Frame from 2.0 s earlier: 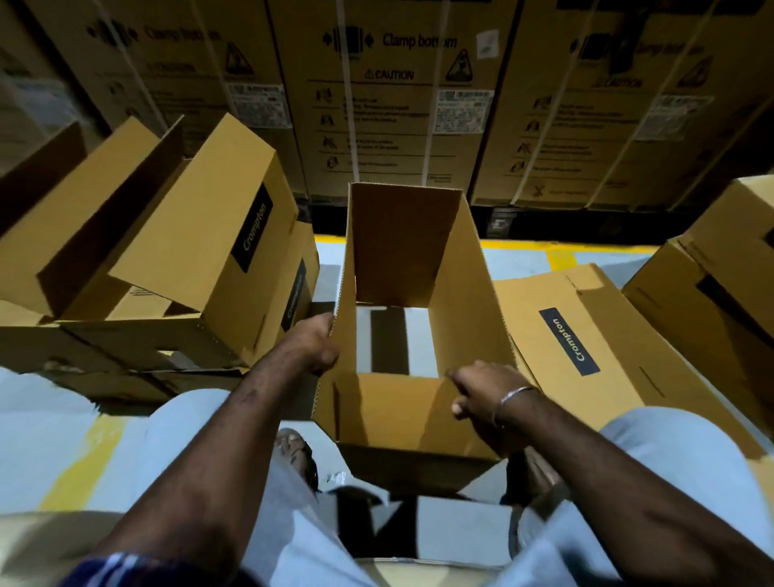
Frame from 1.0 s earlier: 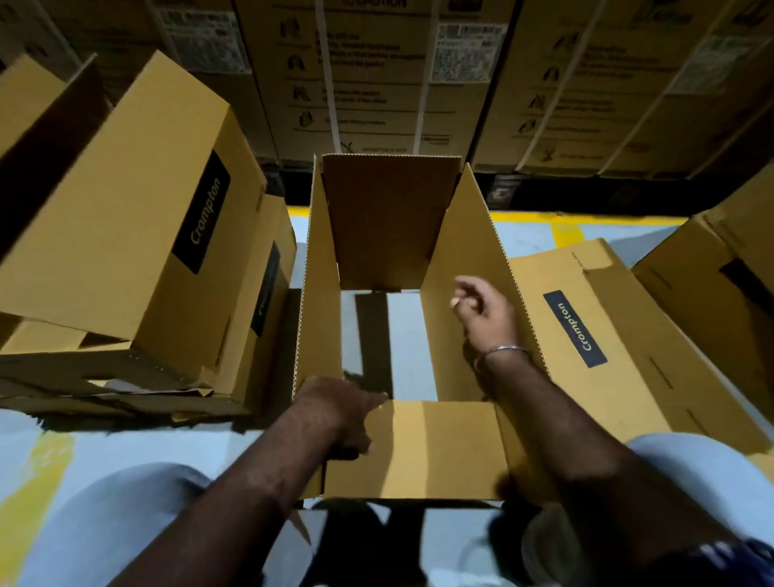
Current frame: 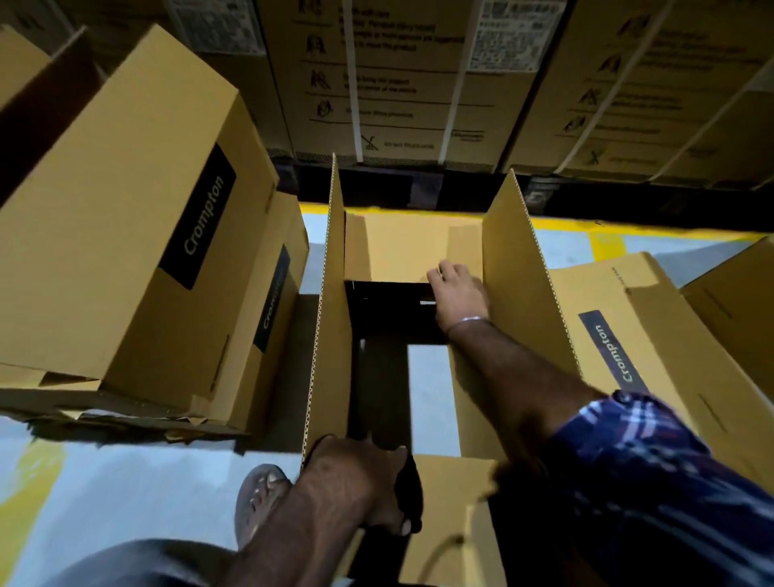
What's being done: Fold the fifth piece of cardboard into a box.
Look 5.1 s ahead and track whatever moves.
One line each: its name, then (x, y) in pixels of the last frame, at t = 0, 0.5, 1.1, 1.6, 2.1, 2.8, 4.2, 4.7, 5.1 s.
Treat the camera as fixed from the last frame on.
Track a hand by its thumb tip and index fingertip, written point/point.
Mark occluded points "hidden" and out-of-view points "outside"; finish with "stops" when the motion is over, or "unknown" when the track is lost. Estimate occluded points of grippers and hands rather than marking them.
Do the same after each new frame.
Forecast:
brown cardboard box: (429, 369) (429, 367) (432, 387) (416, 385) (410, 368) (391, 386) (407, 371) stops
left hand: (402, 497)/(407, 430) (428, 508)/(423, 435) (409, 556)/(403, 463) (413, 548)/(409, 465) (441, 299)/(435, 225) (413, 304)/(418, 271) (410, 385)/(395, 342) (405, 393)/(395, 345) (404, 387)/(395, 342)
right hand: (445, 298)/(435, 268) (427, 301)/(433, 275) (523, 436)/(561, 375) (517, 425)/(558, 356) (516, 401)/(549, 340) (403, 433)/(438, 358) (443, 414)/(495, 356) (439, 390)/(474, 346) (438, 388)/(472, 342)

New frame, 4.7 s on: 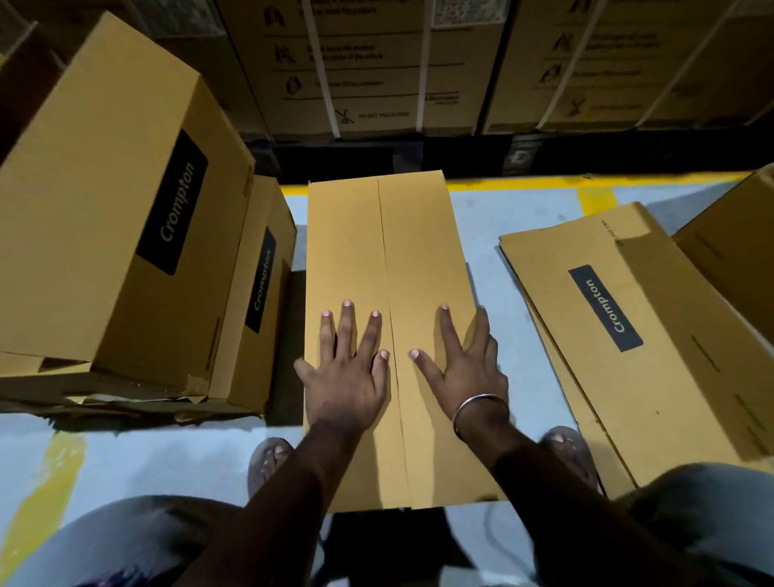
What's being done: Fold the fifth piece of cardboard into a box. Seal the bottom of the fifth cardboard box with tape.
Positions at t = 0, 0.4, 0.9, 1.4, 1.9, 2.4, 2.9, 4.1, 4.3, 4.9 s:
left hand: (385, 355)/(372, 311) (384, 350)/(373, 308) (363, 344)/(358, 305) (87, 467)/(124, 406) unknown
right hand: (417, 350)/(449, 305) (417, 348)/(447, 302) (436, 332)/(451, 304) (270, 415)/(253, 407) outside outside outside outside outside outside

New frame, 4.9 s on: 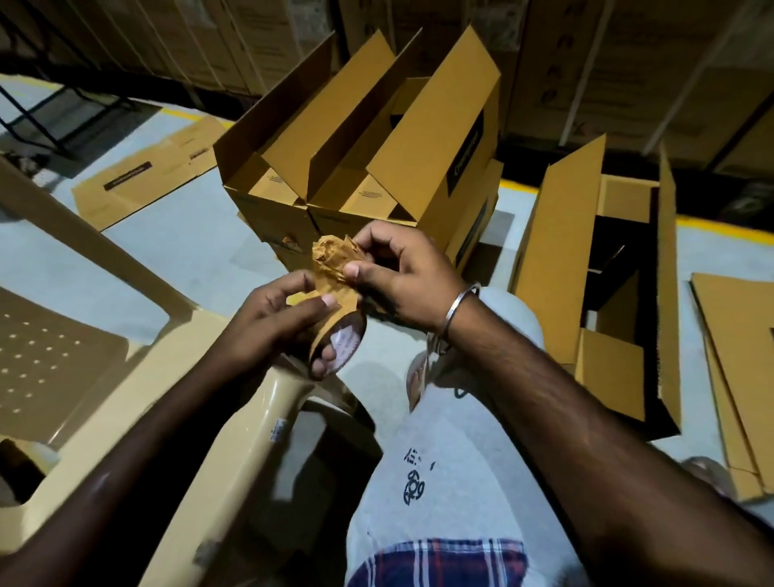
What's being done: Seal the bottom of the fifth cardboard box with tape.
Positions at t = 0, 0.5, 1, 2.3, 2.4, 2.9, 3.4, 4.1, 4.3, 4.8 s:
roll of brown packing tape: (335, 329) (584, 246) (679, 267) (676, 245) (670, 243) (667, 224) (641, 215) (713, 247) (705, 236) (717, 249)
cutter blade with tape-wrapped handle: (340, 261) (605, 176) (685, 240) (748, 235) outside (737, 210) (714, 241) (751, 211) (722, 197) (748, 189)
left hand: (332, 300)/(344, 292) (593, 200)/(603, 209) (692, 248)/(699, 253) (676, 240)/(682, 247) (673, 239)/(677, 246) (678, 220)/(674, 218) (674, 242)/(682, 228) (724, 246)/(718, 214) (642, 191)/(650, 194) (718, 248)/(715, 261)
right hand: (349, 266)/(351, 261) (603, 198)/(620, 179) (689, 260)/(689, 231) outside/(757, 226) outside (745, 219)/(750, 213) (736, 201)/(693, 244) (756, 212)/(742, 237) (736, 213)/(713, 222) (766, 204)/(743, 208)

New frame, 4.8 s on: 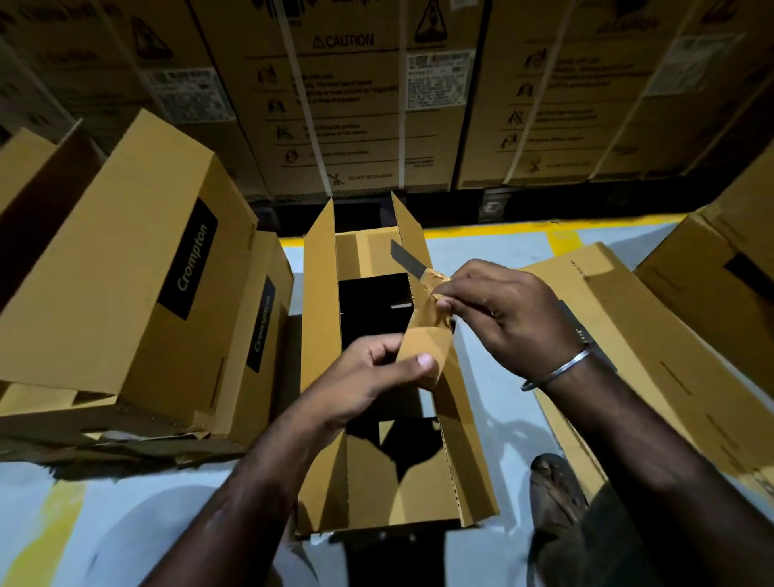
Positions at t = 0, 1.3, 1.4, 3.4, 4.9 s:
brown cardboard box: (389, 373) (385, 375) (384, 368) (391, 334) (380, 347)
roll of brown packing tape: (423, 355) (380, 332) (377, 324) (366, 258) (384, 343)
cutter blade with tape-wrapped handle: (427, 275) (384, 270) (372, 263) (356, 219) (368, 243)
left hand: (424, 351)/(436, 352) (388, 340)/(380, 346) (383, 329)/(382, 335) (373, 264)/(378, 271) (388, 323)/(397, 356)
right hand: (444, 293)/(434, 292) (396, 284)/(389, 290) (384, 269)/(380, 275) (359, 223)/(352, 217) (366, 254)/(370, 258)

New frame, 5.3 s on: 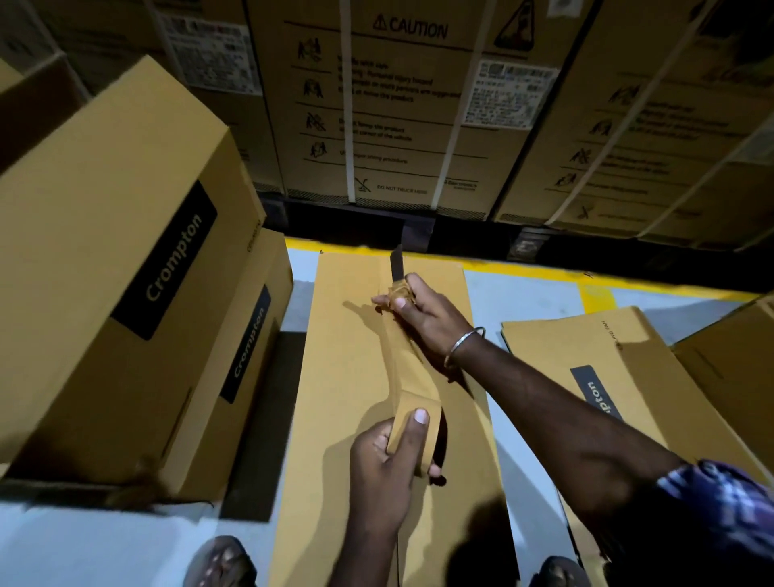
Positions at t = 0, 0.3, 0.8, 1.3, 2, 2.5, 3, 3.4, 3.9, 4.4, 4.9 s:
brown cardboard box: (393, 418) (395, 431) (387, 433) (392, 421) (389, 406) (404, 366) stops
roll of brown packing tape: (416, 432) (406, 435) (416, 557) (414, 566) outside outside outside outside outside outside outside
cutter blade with tape-wrapped handle: (399, 284) (393, 298) (396, 342) (407, 413) (409, 443) (432, 514) (426, 515) (423, 571) outside outside outside
left hand: (422, 412)/(431, 449) (411, 413)/(424, 448) (411, 505)/(430, 546) (414, 524)/(433, 558) outside (404, 578)/outside outside outside outside outside outside
right hand: (394, 299)/(399, 304) (388, 313)/(388, 316) (395, 356)/(395, 356) (400, 428)/(405, 430) (406, 458)/(408, 461) (425, 533)/(433, 530) (422, 533)/(426, 529) outside outside outside outside

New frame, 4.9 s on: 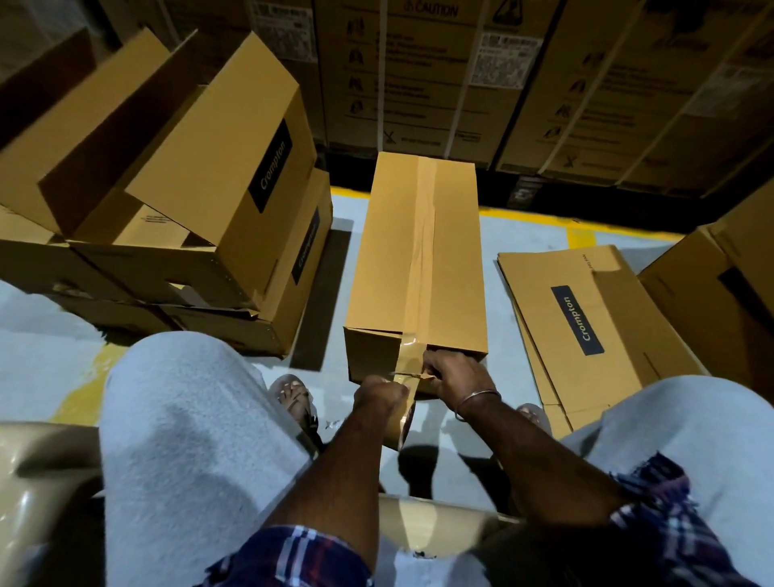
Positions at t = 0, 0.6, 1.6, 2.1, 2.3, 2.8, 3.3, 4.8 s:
roll of brown packing tape: (400, 421) (351, 332) (392, 306) (390, 305) (390, 305) (390, 305) (364, 308) (383, 297)
cutter blade with tape-wrapped handle: (423, 374) (441, 362) (402, 367) (406, 372) (394, 369) (409, 364) (457, 348) (430, 194)
left hand: (410, 392)/(398, 395) (375, 313)/(366, 310) (386, 277)/(387, 284) (383, 278)/(385, 284) (382, 278)/(385, 284) (382, 277)/(384, 284) (376, 275)/(371, 284) (380, 269)/(380, 274)
right hand: (436, 382)/(434, 376) (458, 368)/(445, 357) (422, 365)/(406, 359) (415, 375)/(407, 370) (405, 373)/(398, 367) (412, 372)/(405, 366) (462, 354)/(457, 352) (429, 205)/(433, 202)

